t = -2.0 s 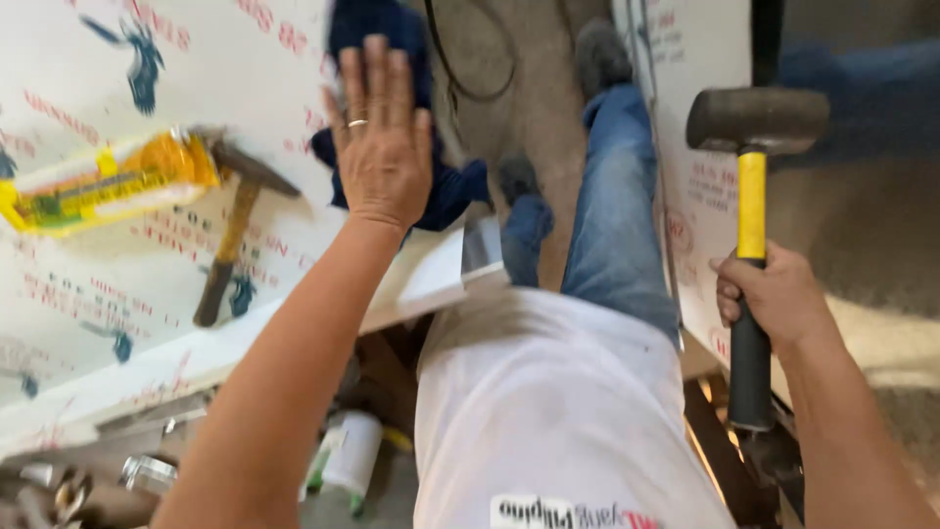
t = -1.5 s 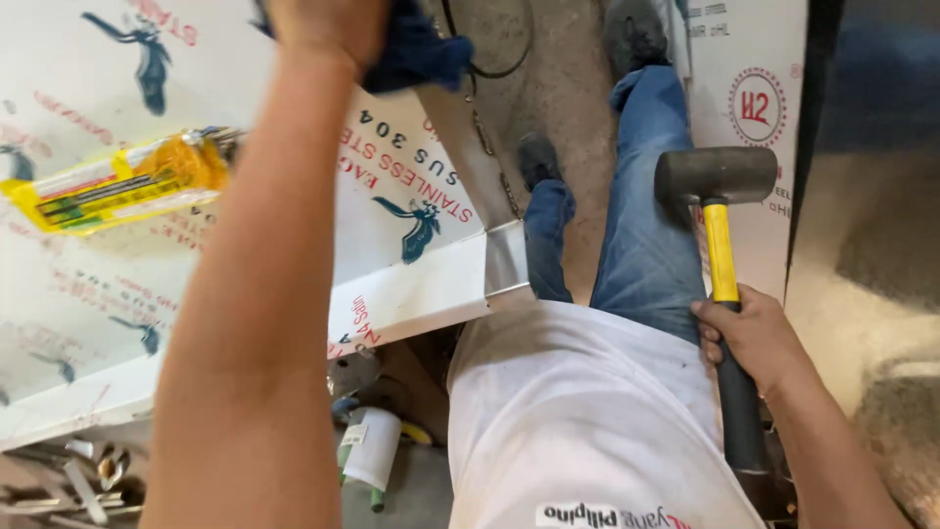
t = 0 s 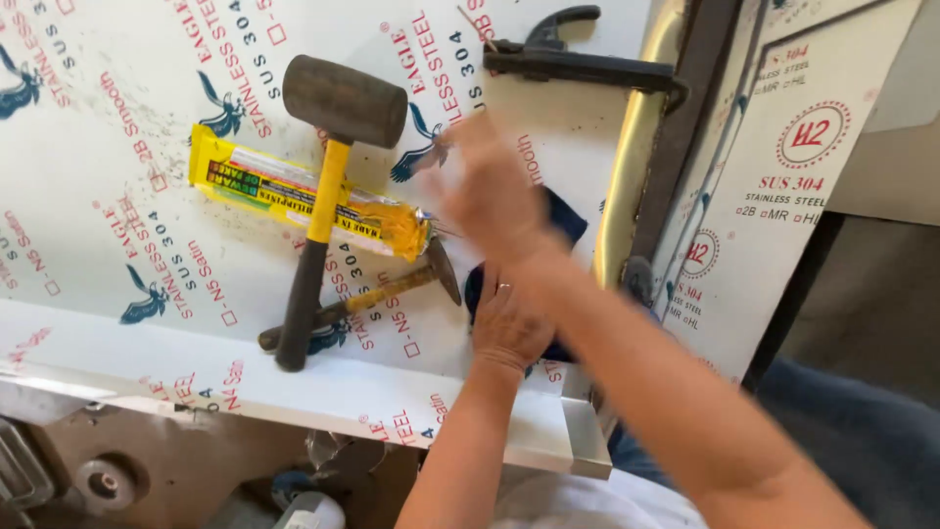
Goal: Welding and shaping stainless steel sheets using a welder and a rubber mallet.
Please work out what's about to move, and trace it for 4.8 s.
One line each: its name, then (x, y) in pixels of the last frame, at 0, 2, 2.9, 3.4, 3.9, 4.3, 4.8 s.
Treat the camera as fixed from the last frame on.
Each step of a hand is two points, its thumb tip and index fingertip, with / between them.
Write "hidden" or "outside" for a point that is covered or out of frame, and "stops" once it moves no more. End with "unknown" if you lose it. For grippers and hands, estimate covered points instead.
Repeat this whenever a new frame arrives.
dark blue cloth: (532, 272) (669, 2) (611, 144) (584, 208) (608, 111) (562, 175) (555, 123)
black welding electrode holder: (573, 63) (779, 287) (767, 297) (777, 306) (769, 353) (742, 362) (730, 363)
left hand: (553, 295)/(545, 249) (678, 35)/(686, 10) unknown
right hand: (425, 173)/(441, 139) (753, 312)/(746, 310) (740, 323)/(732, 322) (740, 330)/(730, 330) (709, 375)/(726, 363) (695, 377)/(694, 367) (680, 382)/(680, 378)

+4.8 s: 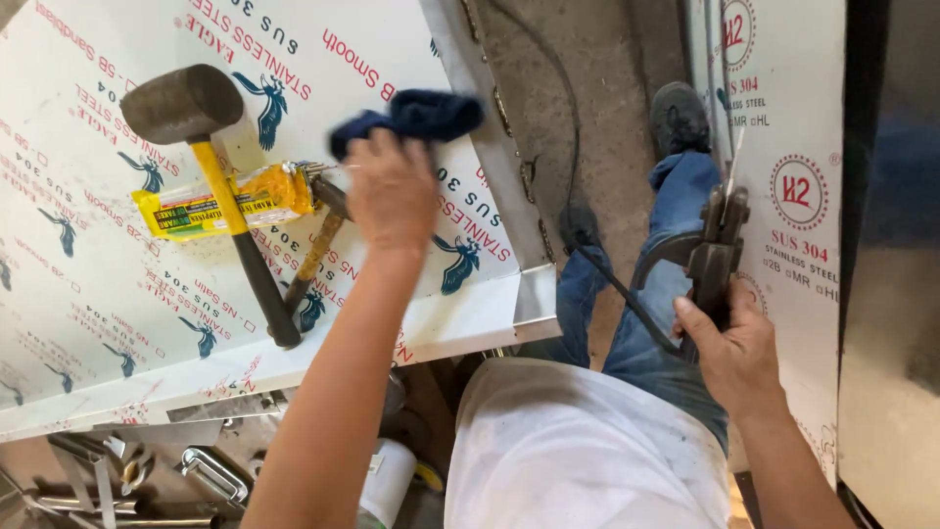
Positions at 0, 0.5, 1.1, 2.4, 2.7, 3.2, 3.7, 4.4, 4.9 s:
dark blue cloth: (411, 121) (446, 172) (485, 197) (480, 187) (476, 182) (476, 177) (469, 194) stops
black welding electrode holder: (712, 264) (705, 282) (659, 274) (612, 246) (611, 243) (595, 241) (585, 256) (579, 253) (576, 250)
left hand: (424, 150)/(395, 149) (453, 146)/(437, 109) (498, 197)/(480, 144) (583, 306)/(497, 205) (580, 303)/(498, 203) (567, 288)/(493, 202) (562, 293)/(491, 213) (557, 289)/(492, 210) (555, 281)/(491, 212)
right hand: (682, 306)/(689, 298) (688, 324)/(699, 296) (662, 314)/(650, 303) (618, 281)/(612, 273) (612, 277)/(608, 270) (599, 273)/(597, 269) (591, 286)/(594, 277) (586, 282)/(586, 272) (583, 281)/(585, 269)

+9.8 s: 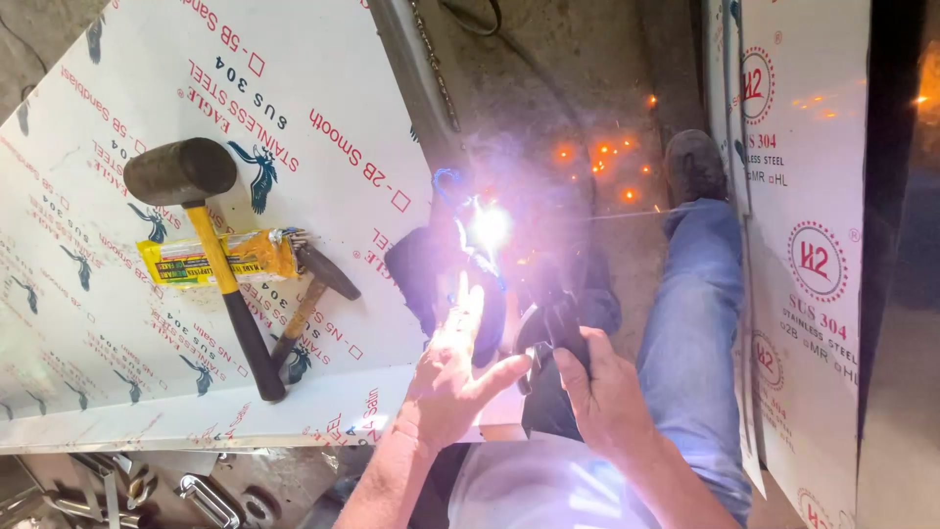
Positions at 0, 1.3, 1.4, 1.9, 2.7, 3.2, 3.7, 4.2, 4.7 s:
dark blue cloth: (444, 259) (444, 257) (444, 257) (444, 257) (443, 256) (443, 255) (422, 265) (443, 255) (442, 256)
left hand: (527, 362)/(470, 278) (526, 367)/(470, 275) (526, 367)/(470, 275) (525, 364)/(469, 273) (528, 367)/(469, 273) (528, 370)/(469, 272) (525, 366)/(487, 299) (527, 368)/(469, 273) (527, 370)/(467, 272)

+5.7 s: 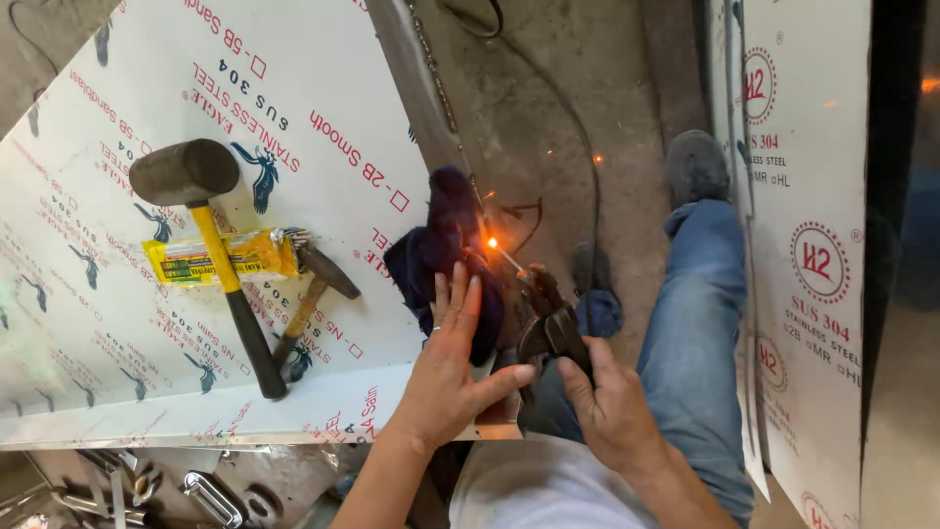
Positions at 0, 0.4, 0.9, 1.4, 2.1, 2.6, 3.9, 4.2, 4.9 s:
dark blue cloth: (445, 259) (425, 267) (443, 260) (443, 259) (444, 258) (444, 258) (445, 259) (437, 259) (454, 251)
black welding electrode holder: (555, 328) (554, 329) (554, 328) (554, 329) (556, 330) (556, 331) (556, 332) (556, 330) (660, 341)
left hand: (531, 375)/(469, 275) (526, 374)/(503, 322) (530, 377)/(468, 275) (529, 377)/(467, 274) (531, 377)/(469, 279) (533, 379)/(468, 276) (534, 382)/(468, 274) (530, 376)/(477, 278) (531, 330)/(486, 249)
right hand: (563, 362)/(567, 345) (563, 361)/(575, 351) (563, 364)/(566, 347) (565, 365)/(565, 348) (565, 363)/(567, 359) (565, 365)/(570, 349) (568, 366)/(573, 349) (567, 365)/(571, 352) (649, 373)/(634, 363)

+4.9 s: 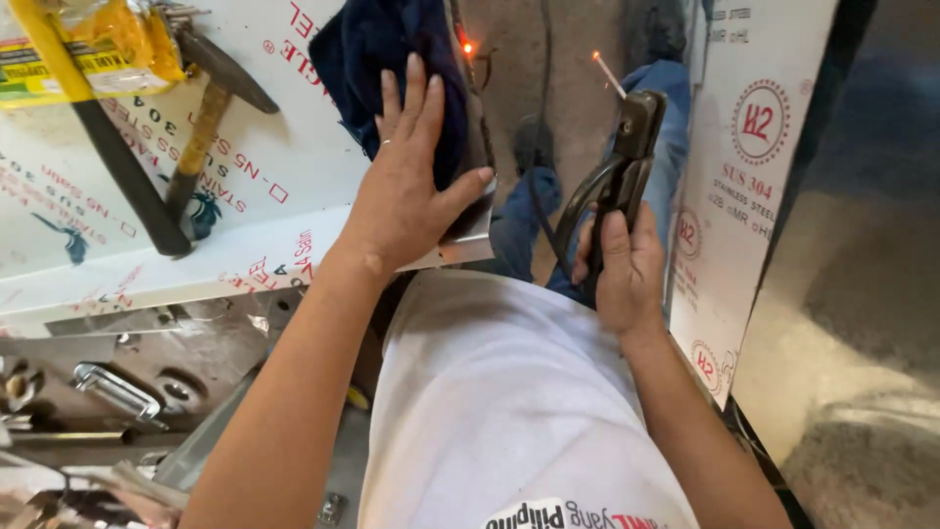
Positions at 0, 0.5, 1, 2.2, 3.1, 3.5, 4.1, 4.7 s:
dark blue cloth: (391, 73) (376, 75) (391, 49) (390, 72) (375, 5) (391, 6) (405, 34) (407, 41)
black welding electrode holder: (623, 184) (586, 201) (608, 190) (623, 155) (627, 157) (626, 154) (619, 141) (622, 161)
left hand: (485, 177)/(430, 76) (489, 165)/(425, 71) (432, 129)/(424, 59) (427, 113)/(416, 26) (415, 29)/outside outside outside outside
right hand: (611, 216)/(592, 213) (583, 232)/(571, 235) (602, 221)/(587, 223) (620, 169)/(595, 178) (622, 165)/(598, 175) (621, 161)/(598, 173) (615, 150)/(592, 165) (620, 170)/(594, 181)

